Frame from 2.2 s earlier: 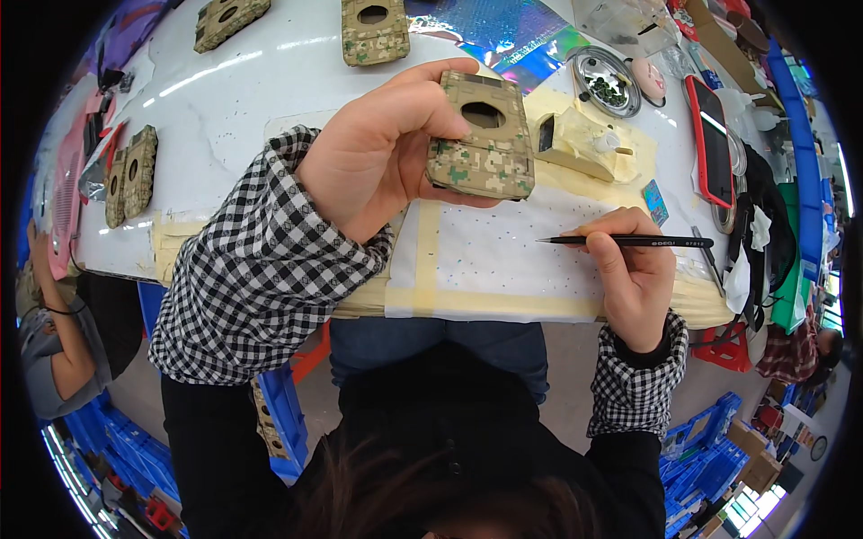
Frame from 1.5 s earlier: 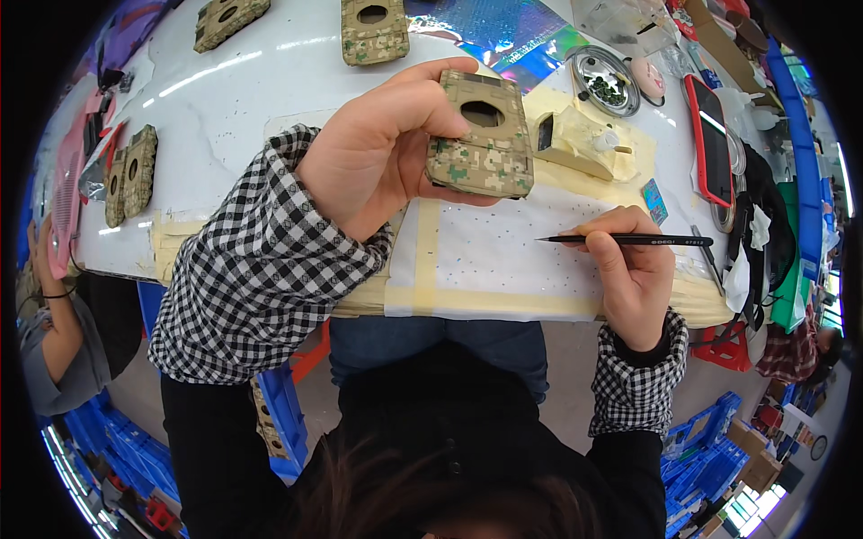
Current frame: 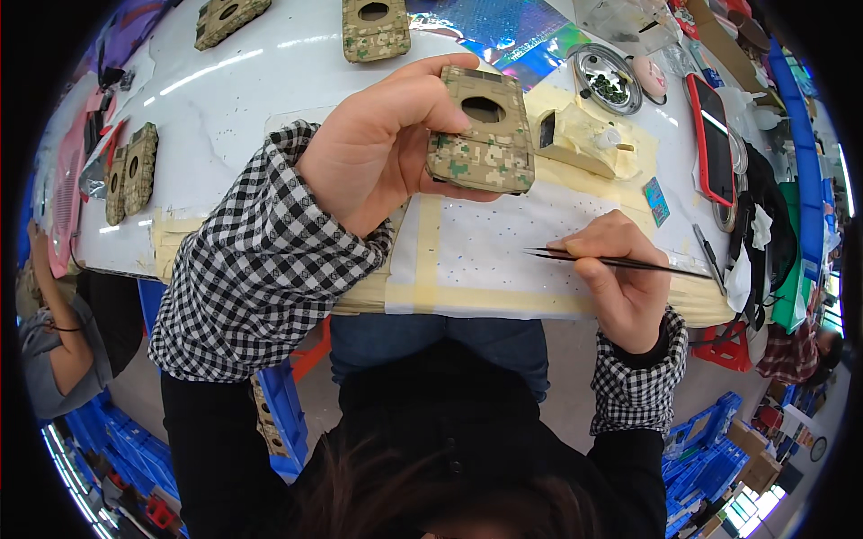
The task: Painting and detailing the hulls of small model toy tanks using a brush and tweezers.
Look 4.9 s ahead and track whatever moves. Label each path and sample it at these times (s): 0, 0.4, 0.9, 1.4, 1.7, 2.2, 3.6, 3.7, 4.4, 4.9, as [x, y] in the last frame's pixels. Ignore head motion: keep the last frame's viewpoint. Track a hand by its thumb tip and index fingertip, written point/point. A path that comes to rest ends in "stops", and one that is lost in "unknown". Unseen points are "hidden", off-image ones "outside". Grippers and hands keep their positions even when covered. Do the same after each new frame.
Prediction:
black tweezers: [618, 261] [624, 255] [627, 252] [630, 238] [628, 236] [624, 231] [646, 196] [645, 196] [638, 202] [642, 196]
right hand: [573, 259]/[577, 248] [580, 252]/[582, 239] [583, 248]/[580, 238] [594, 233]/[589, 230] [592, 232]/[587, 230] [587, 226]/[581, 226] [600, 185]/[596, 160] [597, 186]/[594, 162] [585, 195]/[589, 169] [595, 188]/[596, 163]

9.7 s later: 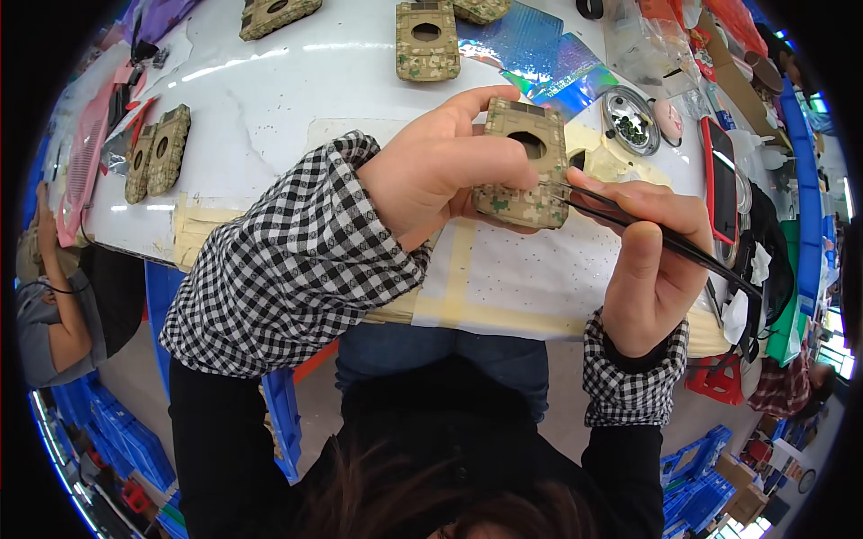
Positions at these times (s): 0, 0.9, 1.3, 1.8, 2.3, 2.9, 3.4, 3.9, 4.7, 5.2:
camouflage model tank hull: [523, 162] [532, 149] [521, 163] [521, 170] [525, 177] [529, 185] [529, 184] [517, 156] [506, 131] [511, 133]
black tweezers: [654, 232] [697, 239] [691, 239] [663, 218] [710, 249] [672, 227] [673, 228] [696, 240] [609, 260] [602, 257]
thin glue applicator needle: hidden hidden [650, 191] [620, 173] [640, 188] [589, 204] [591, 203] [660, 179] [640, 186] [640, 186]
left hand: [525, 165]/[530, 109] [510, 114]/[526, 108] [506, 145]/[520, 98] [515, 154]/[532, 108] [520, 164]/[544, 120] [522, 172]/[548, 124] [524, 173]/[549, 125] [510, 148]/[520, 94] [490, 123]/[496, 77] [496, 128]/[501, 81]
right hand: [629, 225]/[626, 199] [687, 232]/[675, 196] [664, 196]/[674, 187] [635, 179]/[650, 170] [661, 208]/[667, 188] [634, 191]/[623, 182] [635, 190]/[622, 183] [679, 175]/[689, 179] [567, 251]/[560, 237] [560, 249]/[553, 240]

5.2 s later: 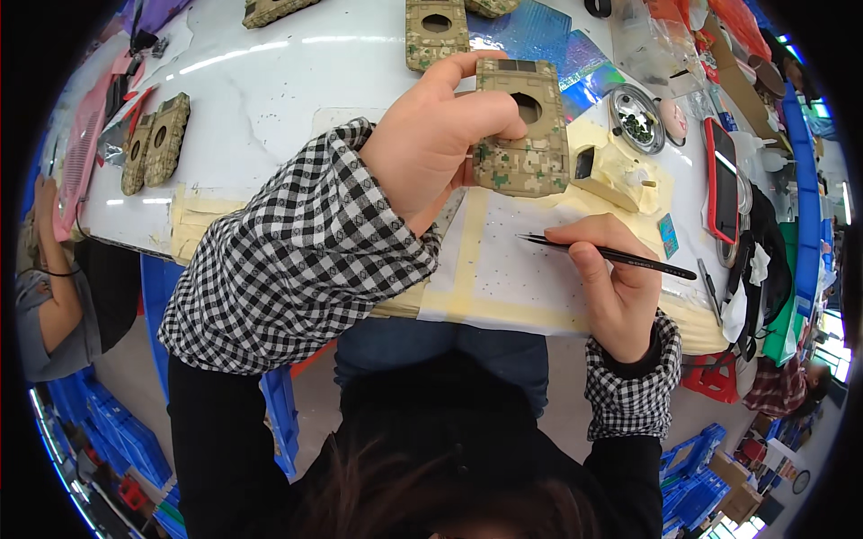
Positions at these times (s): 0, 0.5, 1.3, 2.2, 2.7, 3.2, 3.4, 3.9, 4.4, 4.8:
camouflage model tank hull: [520, 127] [522, 128] [525, 142] [542, 197] stops
black tweezers: [608, 253] [623, 254] [647, 255] [692, 247] [690, 250] [688, 251] [689, 252] [684, 241] stops
left hand: [507, 121]/[510, 74] [506, 122]/[513, 75] [522, 132]/[534, 94] [536, 205]/[571, 144] [532, 200]/[565, 147] stops

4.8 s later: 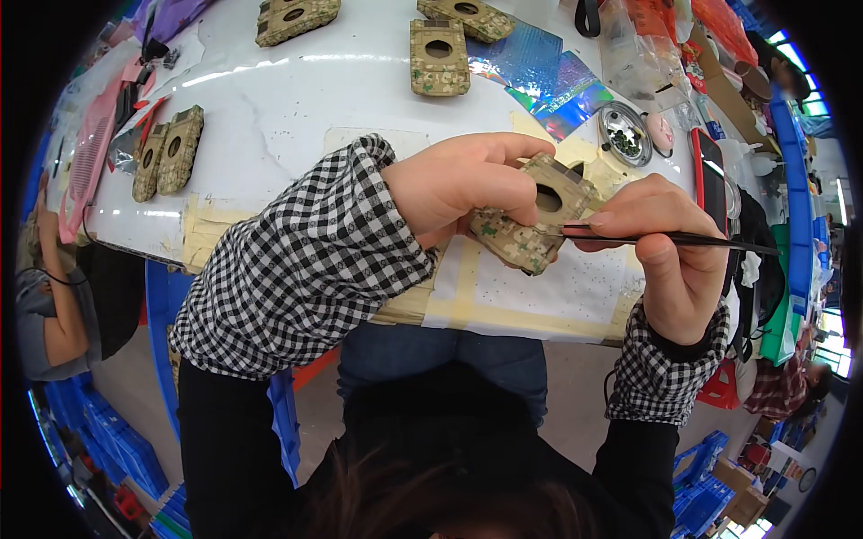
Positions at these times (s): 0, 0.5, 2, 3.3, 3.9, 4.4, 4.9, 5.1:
left hand: [523, 213]/[552, 163] [526, 215]/[554, 161] [531, 227]/[554, 156] [531, 229]/[555, 156] [529, 222]/[553, 157] unknown

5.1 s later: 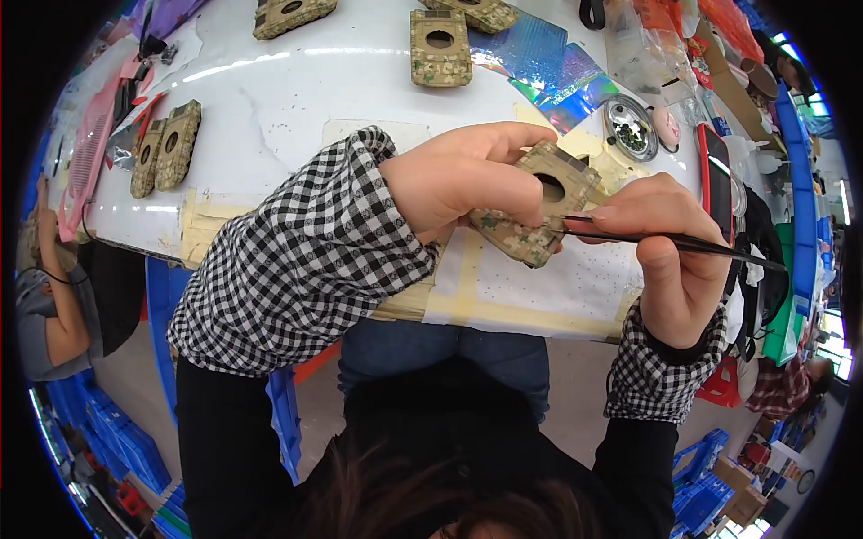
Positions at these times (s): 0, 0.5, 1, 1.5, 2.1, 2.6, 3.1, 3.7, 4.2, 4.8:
camouflage model tank hull: [537, 202] [537, 202] [527, 168] [509, 131] [517, 153] [519, 164] [526, 189] stops
black tweezers: [666, 241] [666, 240] [722, 268] [704, 295] [690, 248] [707, 235] [659, 256] [648, 252] stops
left hand: [532, 212]/[558, 149] [531, 210]/[559, 148] [518, 149]/[531, 111] [506, 111]/[505, 101] [509, 129]/[505, 105] [511, 143]/[505, 111] [520, 197]/[531, 122] unknown
right hand: [631, 243]/[605, 215] [641, 241]/[608, 216] [753, 295]/[704, 222] [715, 284]/[692, 265] [698, 261]/[673, 180] [687, 220]/[680, 196] [607, 263]/[598, 220] [604, 247]/[591, 228] unknown

